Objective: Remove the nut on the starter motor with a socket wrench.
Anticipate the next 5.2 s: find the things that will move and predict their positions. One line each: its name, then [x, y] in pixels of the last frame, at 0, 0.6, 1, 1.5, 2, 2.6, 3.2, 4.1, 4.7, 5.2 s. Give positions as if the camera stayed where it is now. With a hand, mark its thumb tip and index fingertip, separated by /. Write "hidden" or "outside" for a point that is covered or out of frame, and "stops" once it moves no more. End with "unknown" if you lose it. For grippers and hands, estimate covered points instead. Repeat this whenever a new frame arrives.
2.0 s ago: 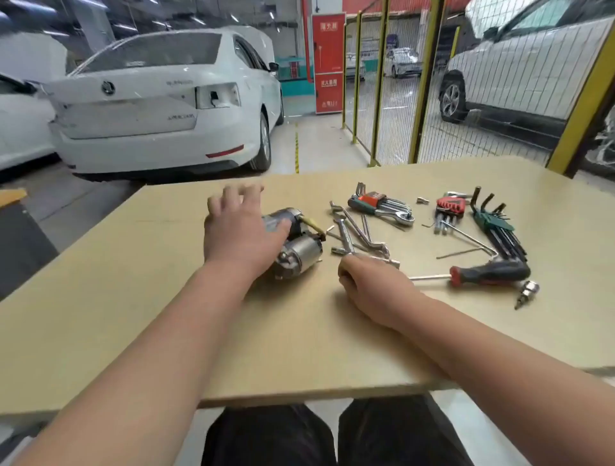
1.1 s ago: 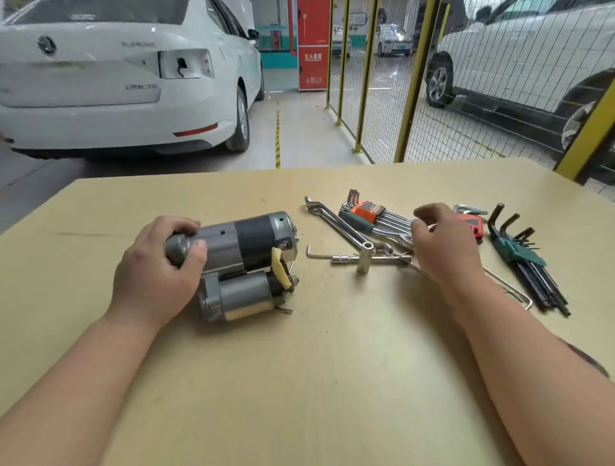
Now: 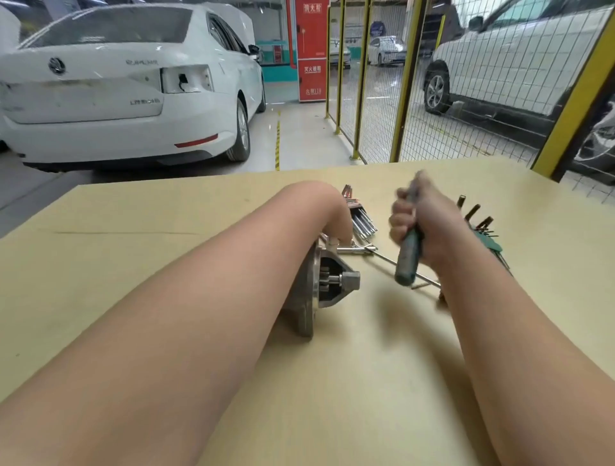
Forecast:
starter motor: [309, 286] [309, 286] [309, 286] [309, 286] [309, 286] [131, 296] [144, 289] [157, 272] stops
ratchet wrench with green and black handle: [411, 235] [382, 258] [386, 250] [397, 246] [373, 250] [330, 275] [305, 292] [337, 273] [488, 164] [488, 262]
deep chrome socket: [304, 196] [271, 136] [320, 195] [325, 195] [330, 196] [310, 226] [294, 250] [293, 233] [386, 100] [414, 215]
left hand: [347, 228]/[331, 226] [253, 113]/[271, 133] [338, 214]/[343, 166] [379, 192]/[385, 135] [350, 195]/[326, 164] [105, 251]/[129, 241] [190, 232]/[166, 250] [364, 343]/[360, 334] [502, 372]/[503, 345] [469, 330]/[476, 317]
right hand: [414, 173]/[401, 194] [356, 210]/[345, 214] [359, 198]/[331, 188] [368, 186]/[333, 187] [354, 190]/[338, 188] [328, 243]/[318, 218] [309, 248]/[277, 232] [313, 236]/[299, 210] [452, 107]/[417, 65] [457, 213]/[432, 190]

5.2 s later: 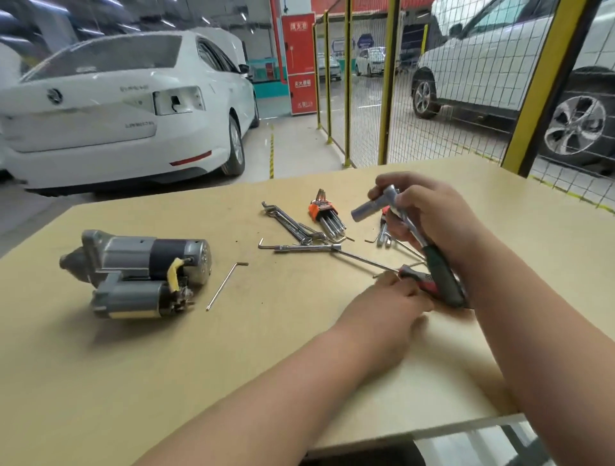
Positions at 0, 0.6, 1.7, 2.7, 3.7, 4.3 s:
ratchet wrench with green and black handle: [425, 246] [372, 277] [372, 284] [357, 281] [364, 284] [350, 287]
deep chrome socket: [366, 210] [346, 238] hidden [283, 248] [286, 266] [286, 253]
chrome extension bar: [309, 249] [325, 249] [350, 224] [294, 205] [324, 237] [318, 238]
left hand: [417, 309]/[426, 298] [296, 242]/[298, 241] [329, 249]/[317, 218] [266, 218]/[276, 239] [292, 232]/[287, 263] [289, 226]/[285, 249]
right hand: [397, 205]/[374, 186] [353, 224]/[346, 218] [336, 207]/[329, 235] [340, 231]/[324, 204] [345, 235]/[325, 204] [334, 225]/[312, 212]

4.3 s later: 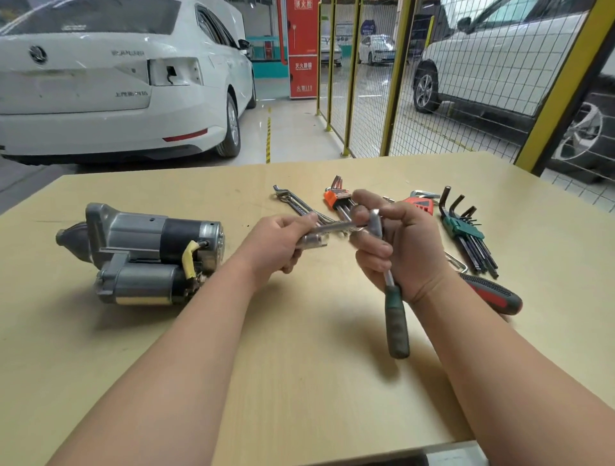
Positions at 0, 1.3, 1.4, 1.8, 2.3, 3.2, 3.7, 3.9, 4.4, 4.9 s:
ratchet wrench with green and black handle: [390, 283] [401, 285] [402, 285] [413, 277] [413, 272] [329, 191] [325, 197] [332, 209] [355, 218] [334, 202]
deep chrome socket: [312, 241] [285, 221] [285, 222] [293, 207] [293, 234] hidden hidden hidden hidden hidden
chrome extension bar: [332, 227] [334, 222] [334, 223] [339, 217] [337, 236] [303, 262] [294, 270] [305, 280] [294, 259] [281, 264]
left hand: [317, 213]/[312, 237] [278, 189]/[269, 221] [282, 191]/[270, 221] [291, 188]/[282, 212] [320, 213]/[296, 235] [287, 269]/[270, 279] [291, 271]/[257, 291] [296, 286]/[265, 298] [279, 266]/[247, 273] [267, 257]/[242, 262]
right hand: [373, 215]/[353, 199] [385, 208]/[385, 201] [380, 210]/[380, 204] [376, 213]/[377, 207] [369, 224]/[377, 220] [332, 252]/[318, 230] [312, 251]/[309, 245] [332, 267]/[324, 257] [320, 268]/[316, 253] [307, 264]/[302, 251]

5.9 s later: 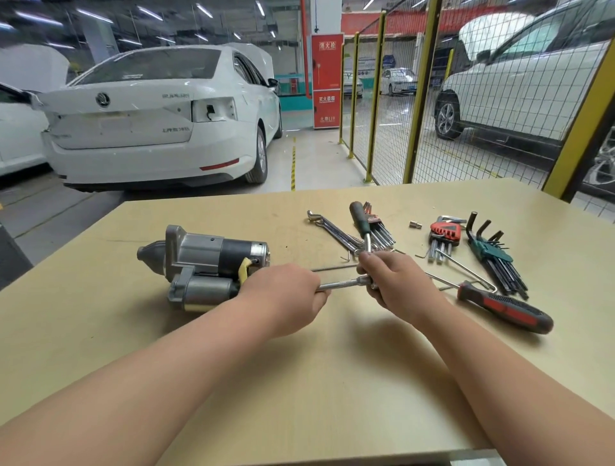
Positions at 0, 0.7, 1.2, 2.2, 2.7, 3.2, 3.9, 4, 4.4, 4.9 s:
starter motor: [205, 269] [201, 272] [190, 275] [188, 272] [186, 272] [186, 272] [188, 268] [189, 268] [187, 265] [189, 263]
ratchet wrench with green and black handle: [365, 238] [373, 242] [335, 256] [348, 252] [360, 319] [339, 255] [332, 257] [333, 269] [345, 333] [348, 269]
deep chrome socket: hidden [284, 283] [252, 298] [248, 299] [247, 297] [242, 301] [240, 300] stops
chrome extension bar: [342, 284] [335, 282] [302, 291] [296, 293] [293, 292] [296, 301] [291, 296] [286, 296] [286, 289] [286, 291]
left hand: [331, 280]/[305, 296] [228, 253]/[234, 234] [212, 260]/[215, 242] [244, 305]/[241, 291] [240, 304]/[240, 293] [239, 305]/[230, 298] [244, 305]/[221, 300] [247, 310]/[231, 292] [245, 306]/[233, 291] [244, 302]/[231, 295]
right hand: [359, 253]/[359, 279] [356, 272]/[359, 270] [323, 276]/[329, 284] [324, 287]/[316, 287] [328, 300]/[314, 289] [318, 277]/[309, 299] [308, 271]/[308, 298] [305, 292]/[305, 285] [305, 295]/[309, 278] [298, 277]/[304, 286]

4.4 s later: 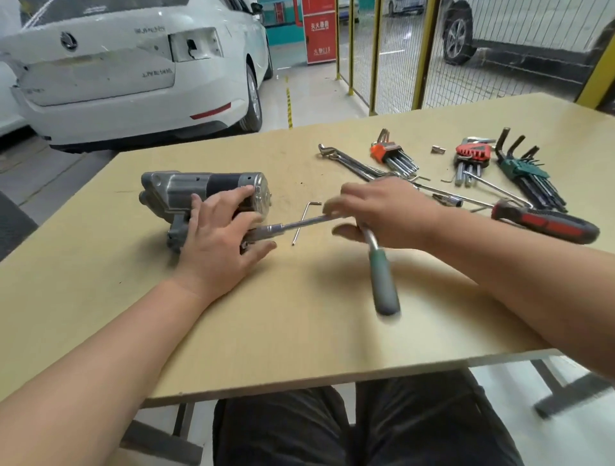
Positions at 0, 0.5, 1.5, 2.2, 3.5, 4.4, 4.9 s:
starter motor: [204, 205] [205, 203] [207, 202] [212, 203] [238, 190] [236, 189] [234, 182]
ratchet wrench with green and black handle: [378, 259] [377, 194] [407, 174] [373, 167] [395, 154] [400, 147] [382, 133]
deep chrome socket: [265, 232] [265, 231] [280, 223] [270, 243] [287, 212] [278, 190] [278, 183]
chrome extension bar: [312, 221] [312, 223] [329, 215] [321, 234] [342, 212] [328, 191] [327, 188]
left hand: [272, 241]/[255, 228] [269, 237]/[255, 232] [250, 243]/[250, 236] [247, 254]/[228, 204] [253, 203]/[247, 176] [246, 152]/[246, 162] [272, 180]/[273, 165]
right hand: [334, 225]/[335, 208] [324, 206]/[329, 218] [353, 201]/[343, 212] [338, 217]/[338, 231] [355, 190]/[357, 208] [349, 170]/[351, 188] [341, 166]/[342, 186]

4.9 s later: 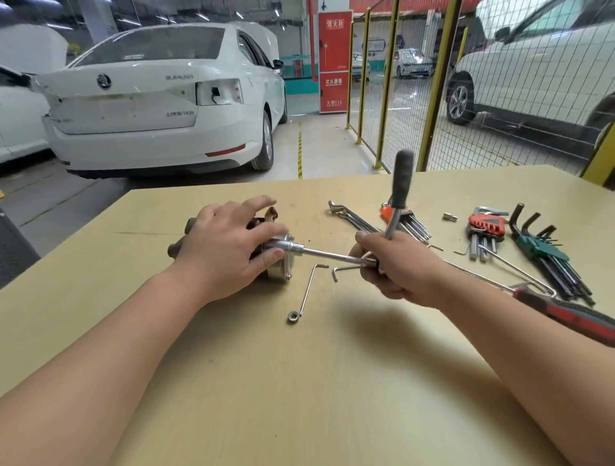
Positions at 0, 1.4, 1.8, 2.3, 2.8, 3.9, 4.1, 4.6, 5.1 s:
ratchet wrench with green and black handle: [397, 207] [404, 220] [389, 300] [409, 243] [394, 205] [400, 185] [385, 290] [401, 254] [391, 216]
left hand: [280, 247]/[283, 228] [286, 251]/[288, 235] [288, 251]/[288, 234] [289, 253]/[287, 240] [288, 257]/[282, 241] [280, 254]/[273, 241] [288, 259]/[286, 237] [289, 254]/[285, 241] [286, 258]/[276, 245]
right hand: [353, 235]/[353, 256] [355, 246]/[363, 244] [355, 256]/[364, 256] [352, 237]/[351, 243] [356, 220]/[341, 261] [353, 221]/[350, 248] [347, 261]/[351, 257] [348, 241]/[348, 249] [354, 220]/[347, 255]

